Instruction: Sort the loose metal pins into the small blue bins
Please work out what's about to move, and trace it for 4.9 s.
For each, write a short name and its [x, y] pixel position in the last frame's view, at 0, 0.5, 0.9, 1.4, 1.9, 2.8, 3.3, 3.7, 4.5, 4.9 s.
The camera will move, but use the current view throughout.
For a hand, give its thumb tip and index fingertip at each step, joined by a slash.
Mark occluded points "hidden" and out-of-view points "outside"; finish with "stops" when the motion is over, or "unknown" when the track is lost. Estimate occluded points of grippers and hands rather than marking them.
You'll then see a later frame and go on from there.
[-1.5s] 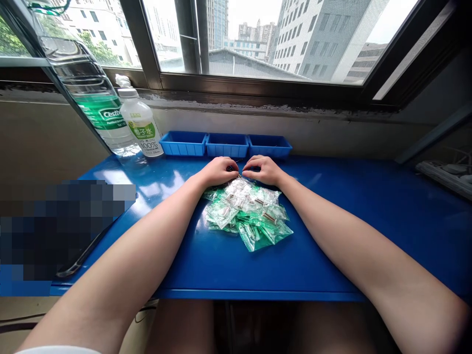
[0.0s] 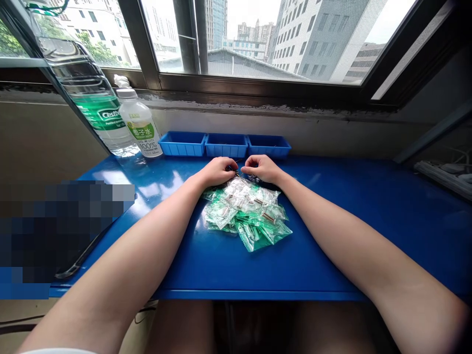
thin metal pin: [243, 165] [246, 161] [249, 158] [264, 146] [271, 145] hidden hidden hidden hidden hidden
right hand: [238, 171]/[246, 170] [246, 159]/[253, 160] [250, 160]/[253, 157] [267, 149]/[267, 147] [273, 146]/[273, 149] [247, 161]/[249, 163] [239, 174]/[239, 174] [242, 171]/[240, 172] [247, 158]/[248, 168] [245, 161]/[246, 168]

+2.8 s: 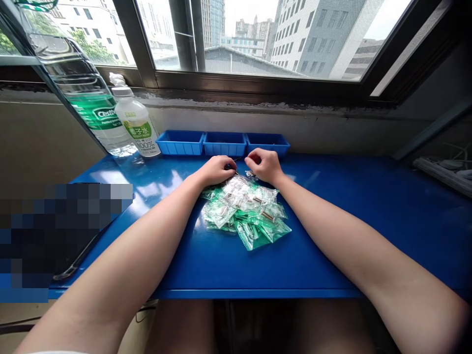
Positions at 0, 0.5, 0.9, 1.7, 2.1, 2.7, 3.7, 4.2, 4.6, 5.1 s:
thin metal pin: hidden hidden hidden [242, 161] [240, 163] [255, 144] hidden hidden hidden hidden
right hand: [245, 160]/[248, 161] [238, 172]/[238, 173] [241, 169]/[239, 171] [246, 157]/[246, 166] [243, 159]/[245, 166] [259, 146]/[258, 147] [253, 150]/[255, 154] [240, 174]/[240, 170] [241, 173]/[239, 170] [243, 169]/[239, 170]

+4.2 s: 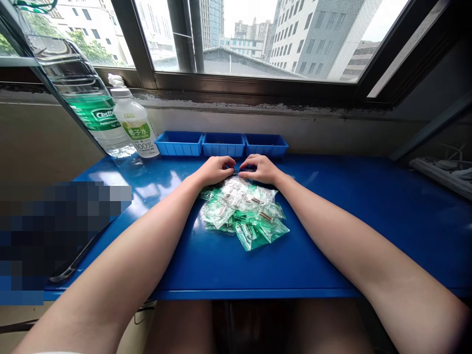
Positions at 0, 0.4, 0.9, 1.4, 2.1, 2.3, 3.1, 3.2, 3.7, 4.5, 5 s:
thin metal pin: hidden hidden hidden hidden hidden hidden [237, 164] [237, 164] [239, 164] [266, 143] [266, 145]
right hand: [239, 175]/[239, 170] [239, 174]/[238, 171] [242, 170]/[238, 171] [234, 172]/[231, 172] [239, 174]/[237, 176] [239, 174]/[237, 176] [237, 166]/[239, 168] [238, 165]/[239, 167] [241, 167]/[240, 169] [272, 146]/[270, 147] [267, 147]/[268, 148]

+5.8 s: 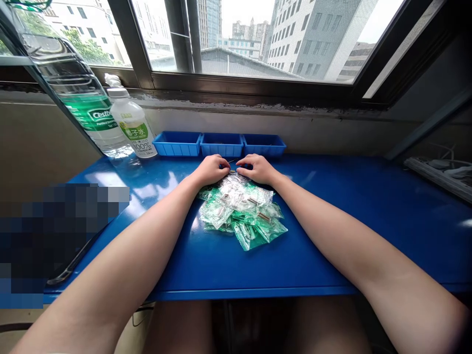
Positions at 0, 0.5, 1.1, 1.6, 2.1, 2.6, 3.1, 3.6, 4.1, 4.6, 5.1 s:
thin metal pin: hidden hidden hidden hidden [233, 166] [245, 153] [268, 143] hidden hidden hidden hidden
right hand: [237, 170]/[235, 167] [238, 174]/[233, 172] [236, 172]/[236, 174] [234, 171]/[234, 173] [235, 167]/[236, 170] [248, 145]/[249, 161] [270, 146]/[270, 149] [270, 140]/[269, 148] [236, 173]/[235, 171] [237, 172]/[234, 172] [237, 167]/[236, 171]

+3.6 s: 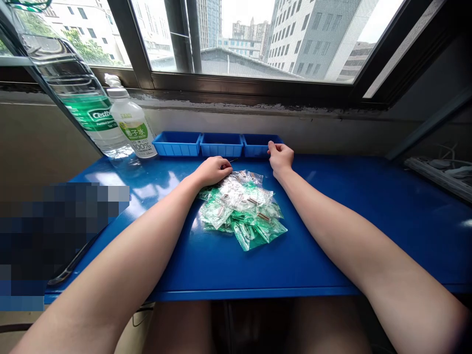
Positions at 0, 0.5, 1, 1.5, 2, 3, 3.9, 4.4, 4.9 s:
thin metal pin: hidden hidden hidden hidden [236, 164] [260, 144] hidden hidden hidden
right hand: [270, 140]/[269, 148] [236, 173]/[235, 171] [237, 172]/[234, 172] [237, 167]/[236, 171] [239, 163]/[239, 167] [265, 144]/[265, 150] [232, 177]/[230, 174] [234, 172]/[232, 173] [236, 169]/[236, 170]

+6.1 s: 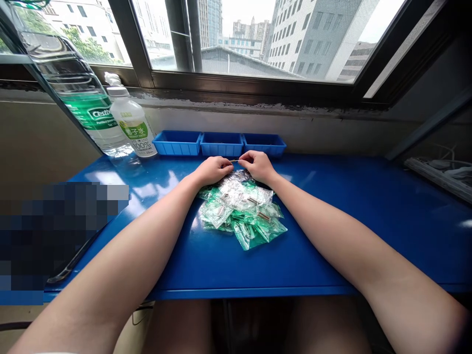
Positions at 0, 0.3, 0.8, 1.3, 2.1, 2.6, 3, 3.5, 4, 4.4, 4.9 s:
thin metal pin: [235, 160] [258, 144] [265, 144] hidden hidden hidden hidden hidden hidden hidden hidden
thin metal pin: hidden hidden hidden hidden hidden hidden hidden [233, 165] [234, 161] [260, 144] hidden
right hand: [238, 161]/[239, 162] [260, 144]/[262, 150] [268, 144]/[269, 149] [246, 159]/[246, 162] [234, 172]/[232, 174] [235, 167]/[235, 170] [234, 165]/[235, 170] [235, 166]/[236, 169] [239, 162]/[238, 164] [265, 149]/[263, 151] [259, 145]/[259, 145]

